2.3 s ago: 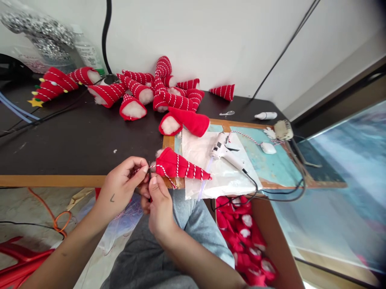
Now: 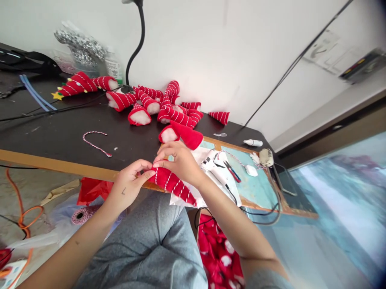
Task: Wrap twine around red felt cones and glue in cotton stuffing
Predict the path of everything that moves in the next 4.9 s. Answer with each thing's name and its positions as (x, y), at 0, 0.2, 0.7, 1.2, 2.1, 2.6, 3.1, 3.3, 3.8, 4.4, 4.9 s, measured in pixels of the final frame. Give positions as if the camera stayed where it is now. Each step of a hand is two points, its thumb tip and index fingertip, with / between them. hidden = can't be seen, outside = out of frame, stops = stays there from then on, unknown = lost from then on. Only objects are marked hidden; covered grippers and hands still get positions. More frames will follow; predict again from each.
twine-wrapped red felt cone: (172, 184) (169, 190) (158, 177) (162, 164) (163, 171) (162, 171) (160, 169) (158, 169) stops
white hot glue gun: (212, 165) (212, 165) (212, 165) (212, 163) (194, 221) (191, 221) (192, 214) (193, 211) (190, 206) (192, 203) (194, 203)
left hand: (154, 170)/(153, 170) (156, 170)/(154, 170) (162, 154)/(160, 152) (154, 176)/(163, 180) (158, 187)/(160, 190) (157, 186)/(160, 189) (155, 181)/(158, 186) (153, 179)/(156, 186) (151, 185)/(155, 189) (153, 182)/(153, 188) (152, 178)/(152, 185)
right hand: (151, 157)/(154, 166) (152, 159)/(157, 166) (155, 146)/(164, 145) (215, 178)/(218, 162) (185, 228)/(185, 234) (182, 228)/(186, 236) unknown

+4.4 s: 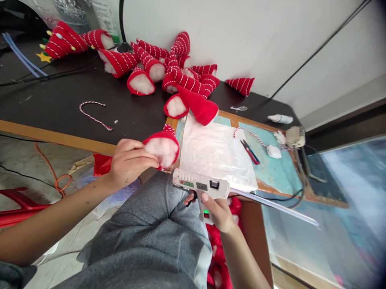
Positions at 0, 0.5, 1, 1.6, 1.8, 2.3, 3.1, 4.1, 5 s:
twine-wrapped red felt cone: (162, 148) (160, 147) (161, 146) (162, 147) (161, 146) (162, 147) (162, 148) (159, 198) (171, 190)
white hot glue gun: (201, 185) (205, 185) (202, 184) (200, 181) (205, 191) (197, 187) (196, 184) hidden (214, 216)
left hand: (156, 160)/(158, 166) (155, 155)/(156, 163) (156, 158)/(157, 164) (158, 160)/(158, 165) (157, 159)/(157, 164) (158, 159)/(158, 165) (157, 161)/(158, 168) (166, 133)/(155, 123) (169, 140)/(152, 122)
right hand: (201, 193)/(188, 201) (203, 194)/(188, 200) (200, 193)/(185, 196) (200, 189)/(185, 192) (200, 198)/(188, 193) (193, 194)/(179, 195) (193, 189)/(181, 195) unknown

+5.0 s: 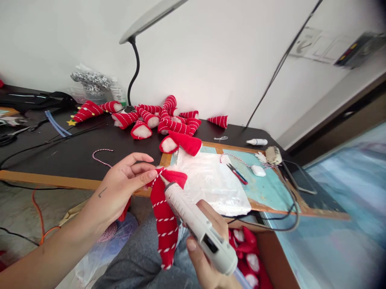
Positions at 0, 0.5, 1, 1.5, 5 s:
twine-wrapped red felt cone: (165, 210) (169, 210) (163, 177) (149, 170) hidden
white hot glue gun: (198, 226) (197, 224) (228, 208) (215, 187) (220, 167)
left hand: (161, 172)/(150, 161) (162, 172)/(152, 162) (150, 158)/(142, 151) (146, 180)/(146, 167) unknown
right hand: (190, 239)/(192, 239) (189, 232)/(192, 240) (213, 217)/(203, 204) (210, 191)/(210, 193) (176, 254)/(164, 266)

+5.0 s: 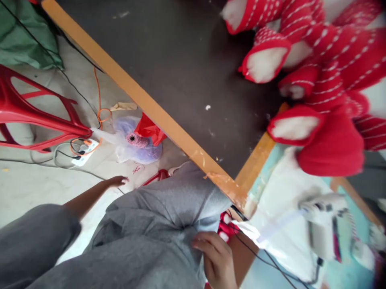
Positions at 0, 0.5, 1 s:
right hand: (206, 247)/(192, 248) (209, 211)/(203, 212) (202, 219)/(190, 225)

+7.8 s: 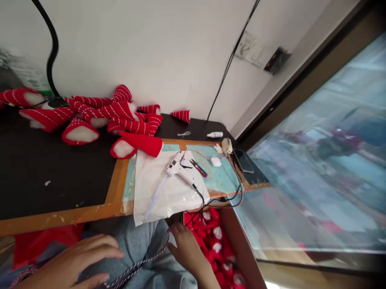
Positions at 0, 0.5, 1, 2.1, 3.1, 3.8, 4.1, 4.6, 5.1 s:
white hot glue gun: (179, 167) (179, 167) (178, 167) (178, 175) (153, 183) (152, 185) (156, 182) (160, 187) (158, 186)
plain red felt cone: (145, 144) (145, 144) (81, 125) (116, 174) (107, 163) (107, 165) (108, 166) (112, 195) (108, 197)
long red-and-white twine strand: (139, 264) (69, 190) stops
right hand: (170, 245)/(164, 234) (190, 183)/(191, 167) (184, 178)/(182, 166) (163, 178)/(155, 175) (141, 181)/(144, 191) (142, 185)/(147, 193) (145, 182)/(147, 189) (146, 186)/(144, 195) (146, 185)/(139, 194)

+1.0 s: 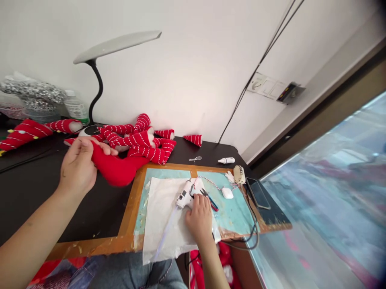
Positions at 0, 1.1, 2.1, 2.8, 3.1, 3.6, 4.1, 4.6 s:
white hot glue gun: (188, 195) (190, 218) (165, 225) (164, 227) (169, 224) (173, 234) (171, 231) (167, 230)
plain red felt cone: (112, 166) (132, 207) (126, 196) (126, 198) (126, 199) (127, 233) (124, 236) (115, 247)
left hand: (91, 136)/(99, 147) (140, 194)/(145, 188) (130, 196)/(136, 184) (129, 196)/(136, 184) (129, 199)/(137, 185) (133, 203)/(138, 198) (134, 201)/(138, 198) (130, 203)/(134, 200)
right hand: (193, 210)/(192, 196) (178, 229)/(168, 216) (157, 230)/(157, 235) (158, 235)/(160, 238) (161, 231)/(160, 234) (163, 243)/(159, 244) (163, 241)/(153, 241) (160, 238)/(157, 240)

